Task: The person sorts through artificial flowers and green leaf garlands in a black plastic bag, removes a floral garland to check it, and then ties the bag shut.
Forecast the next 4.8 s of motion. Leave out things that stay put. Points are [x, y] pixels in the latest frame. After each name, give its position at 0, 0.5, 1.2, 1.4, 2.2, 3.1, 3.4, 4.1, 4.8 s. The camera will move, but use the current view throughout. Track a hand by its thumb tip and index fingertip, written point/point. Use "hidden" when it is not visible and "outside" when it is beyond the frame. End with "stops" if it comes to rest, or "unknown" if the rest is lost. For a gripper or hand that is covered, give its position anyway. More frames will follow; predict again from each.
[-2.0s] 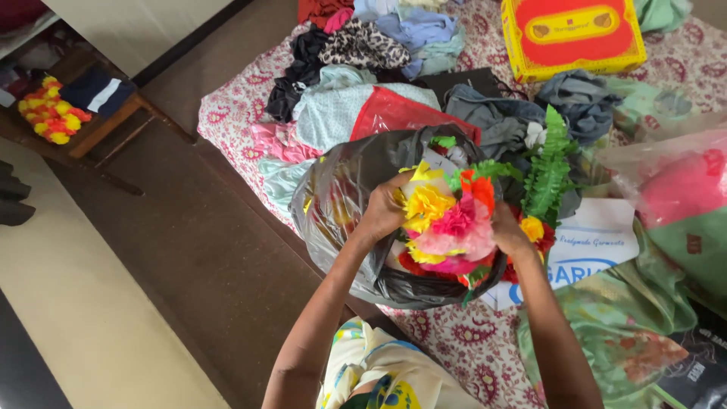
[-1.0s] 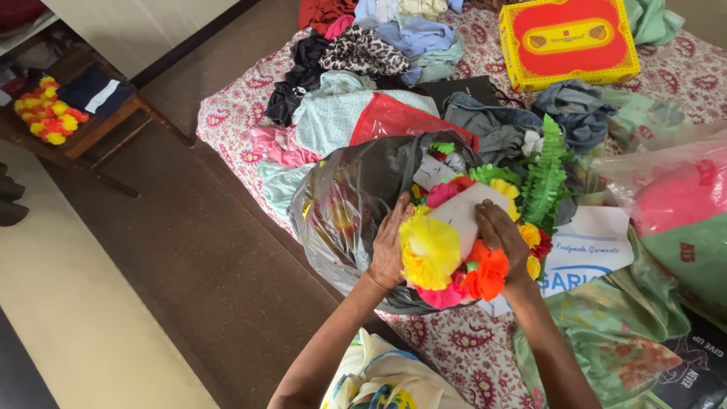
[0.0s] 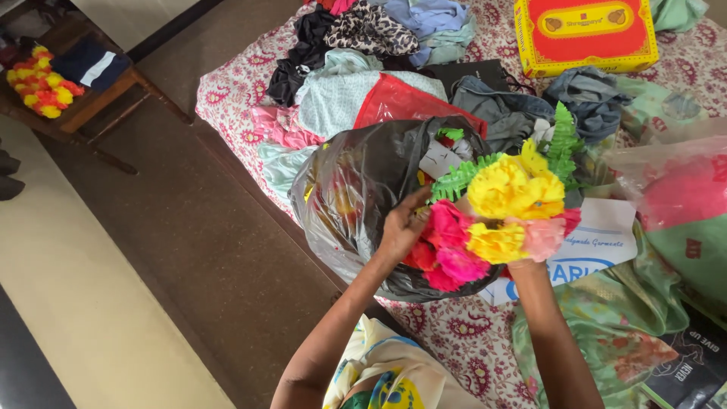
pink and yellow artificial flower arrangement: [491, 218] [494, 226] [469, 214] [454, 199] [426, 198] [422, 194] [438, 203] [499, 211] [453, 250]
left hand: [424, 211]/[423, 187] [448, 214]/[459, 206] [452, 240]/[443, 219] [449, 226]/[446, 210] [405, 197]/[413, 187] [409, 198]/[433, 193] [421, 211]/[436, 207] [396, 229]/[397, 222] [447, 252]/[445, 221]
right hand: [475, 231]/[481, 209] [489, 298]/[491, 282] [474, 210]/[471, 201] [473, 215]/[469, 208] [454, 231]/[466, 204] [449, 245]/[460, 228] [469, 239]/[482, 220] [577, 215]/[563, 202] [481, 240]/[473, 217]

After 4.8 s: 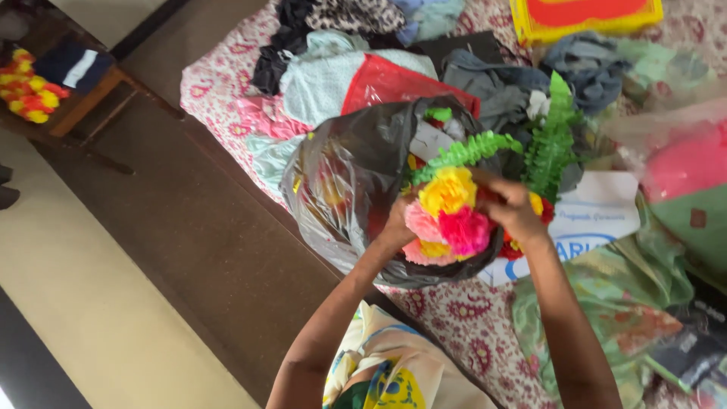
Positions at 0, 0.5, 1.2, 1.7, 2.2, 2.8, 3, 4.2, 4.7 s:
pink and yellow artificial flower arrangement: [448, 218] [408, 204] [427, 207] [428, 206] [435, 210] [428, 223] [429, 225] [418, 214] [413, 209]
green artificial fern frond: hidden hidden hidden [609, 194] [614, 159] [591, 171] [587, 174] [430, 102] [350, 139]
left hand: [442, 221]/[438, 190] [403, 210]/[395, 187] [416, 206]/[410, 190] [420, 205]/[411, 179] [428, 211]/[425, 193] [418, 221]/[418, 200] [417, 220]/[417, 200] [413, 211]/[405, 186] [398, 211]/[392, 187]
right hand: [475, 206]/[466, 183] [533, 239]/[532, 237] [516, 241]/[522, 244] [578, 224]/[570, 217] [525, 175]/[521, 166] [478, 199]/[478, 190] [487, 187]/[486, 178] [442, 194]/[435, 189] [408, 217]/[408, 208]

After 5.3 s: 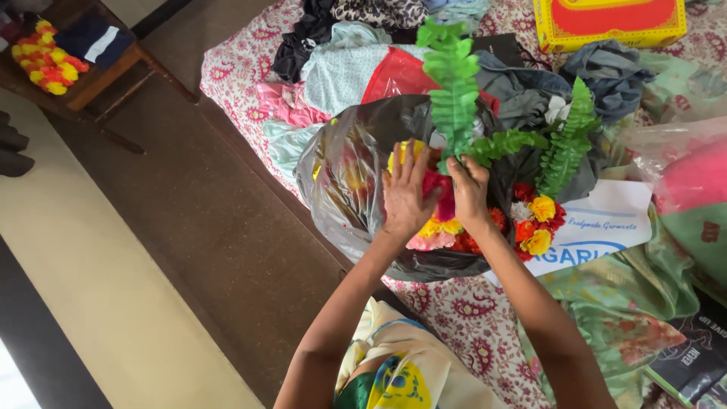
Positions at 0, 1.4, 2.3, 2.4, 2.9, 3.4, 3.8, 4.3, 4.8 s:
pink and yellow artificial flower arrangement: [429, 200] [396, 186] [396, 186] [396, 186] [396, 186] [396, 186] [396, 186] [396, 186] [401, 191]
green artificial fern frond: [453, 91] [465, 134] [498, 125] [509, 124] [443, 122] [453, 130] [482, 115] [468, 136] [522, 103]
left hand: [440, 190]/[420, 146] [453, 206]/[453, 200] [455, 214]/[457, 214] [454, 209]/[455, 213] [453, 211]/[450, 210] [451, 220]/[450, 218] [450, 217]/[450, 215] [450, 223]/[451, 221] [408, 185]/[408, 165]
right hand: [449, 159]/[446, 164] [465, 201]/[463, 219] [473, 196]/[469, 211] [475, 194]/[475, 209] [473, 202]/[467, 214] [461, 224]/[456, 227] [463, 220]/[460, 220] [458, 235]/[457, 238] [456, 224]/[454, 225]

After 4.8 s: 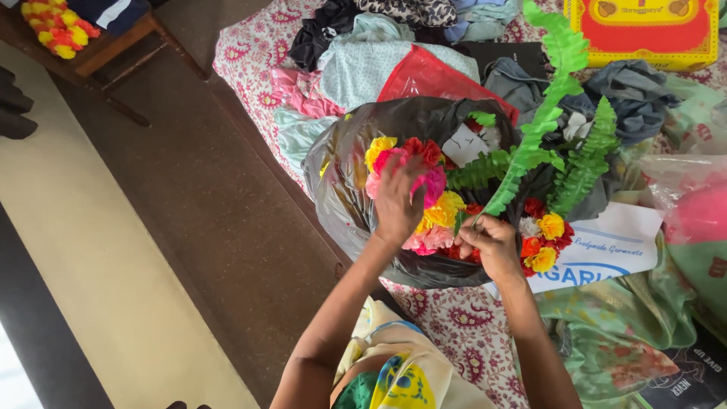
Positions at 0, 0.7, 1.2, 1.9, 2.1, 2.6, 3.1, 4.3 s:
pink and yellow artificial flower arrangement: [413, 193] [411, 216] [417, 222] [424, 217] [423, 216] [429, 216] [429, 218] [440, 220]
green artificial fern frond: [548, 114] [508, 101] [470, 118] [464, 137] [460, 133] [482, 137] [464, 128] [471, 120]
left hand: [420, 187]/[424, 167] [396, 197]/[386, 174] [416, 218]/[382, 177] [404, 203]/[397, 177] [411, 202]/[394, 170] [431, 190]/[411, 167] [429, 194]/[409, 171] [438, 207]/[420, 169]
right hand: [464, 231]/[463, 231] [443, 205]/[440, 206] [429, 224]/[427, 226] [431, 225]/[428, 226] [427, 222]/[424, 225] [433, 221]/[430, 223] [430, 210]/[426, 215] [433, 211]/[431, 210]

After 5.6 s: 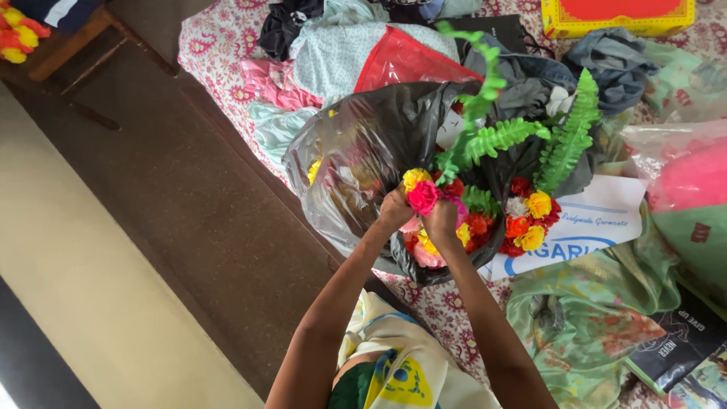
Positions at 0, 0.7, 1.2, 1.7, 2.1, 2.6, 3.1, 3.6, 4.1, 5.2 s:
pink and yellow artificial flower arrangement: [429, 216] [428, 221] [441, 231] [436, 233] [442, 218] [451, 226] [523, 208] [545, 219] [447, 221] [413, 225]
green artificial fern frond: [477, 102] [480, 105] [559, 108] [523, 115] [535, 100] [574, 135] [684, 218] [689, 227] [606, 187] [538, 153]
black plastic bag of flowers: [386, 180] [386, 180] [386, 180] [386, 180] [386, 180] [386, 180] [386, 180] [399, 186] [399, 190] [408, 185]
left hand: [420, 203]/[409, 182] [422, 204]/[413, 185] [428, 209]/[424, 186] [425, 212]/[421, 195] [425, 192]/[419, 176] [446, 213]/[446, 174] [415, 221]/[399, 181] [363, 197]/[360, 193] [375, 224]/[350, 200] [360, 234]/[362, 226]
right hand: [422, 204]/[427, 206] [441, 220]/[443, 209] [457, 206]/[455, 189] [446, 203]/[452, 201] [447, 228]/[480, 182] [461, 213]/[467, 205] [560, 198]/[570, 191] [613, 216]/[620, 204] [476, 208]/[470, 213] [421, 220]/[429, 221]

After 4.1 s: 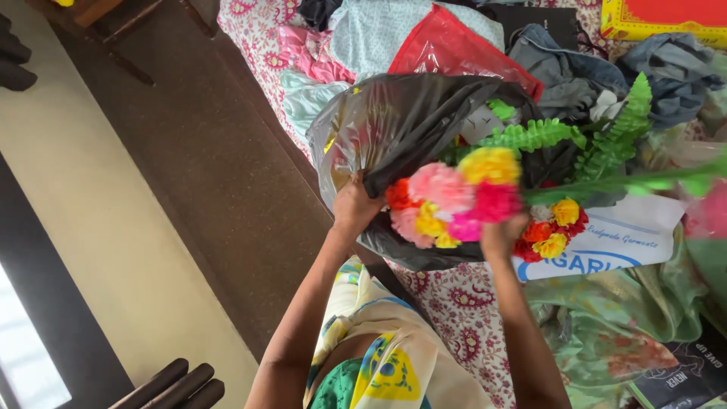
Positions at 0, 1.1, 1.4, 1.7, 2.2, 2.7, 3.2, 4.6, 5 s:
pink and yellow artificial flower arrangement: [457, 199] [423, 201] [419, 204] [414, 206] [398, 214] [400, 194] [425, 228] stops
green artificial fern frond: [630, 184] [565, 142] [530, 171] [520, 181] [536, 188] [505, 198] [510, 216] stops
black plastic bag of flowers: [415, 165] [424, 162] [418, 169] [414, 171] [417, 173] [402, 171] [397, 178] [432, 183] [426, 190]
red and yellow flower arrangement with fern: [553, 223] [553, 223] [553, 223] [553, 223] [553, 223] [553, 223] [553, 223] [554, 239] [532, 241]
left hand: [386, 196]/[364, 170] [370, 205]/[373, 197] [379, 211]/[382, 207] [371, 208]/[376, 205] [339, 198]/[347, 195] [356, 199]/[364, 196] [357, 197]/[362, 197] [450, 205]/[456, 167] [428, 208]/[438, 174]
right hand: [490, 192]/[483, 196] [432, 199]/[441, 201] [419, 206]/[429, 194] [415, 214]/[422, 211] [410, 241]/[428, 233] [374, 223]/[377, 201] [490, 202]/[509, 194] [554, 236]/[549, 237] [528, 232]/[526, 239]

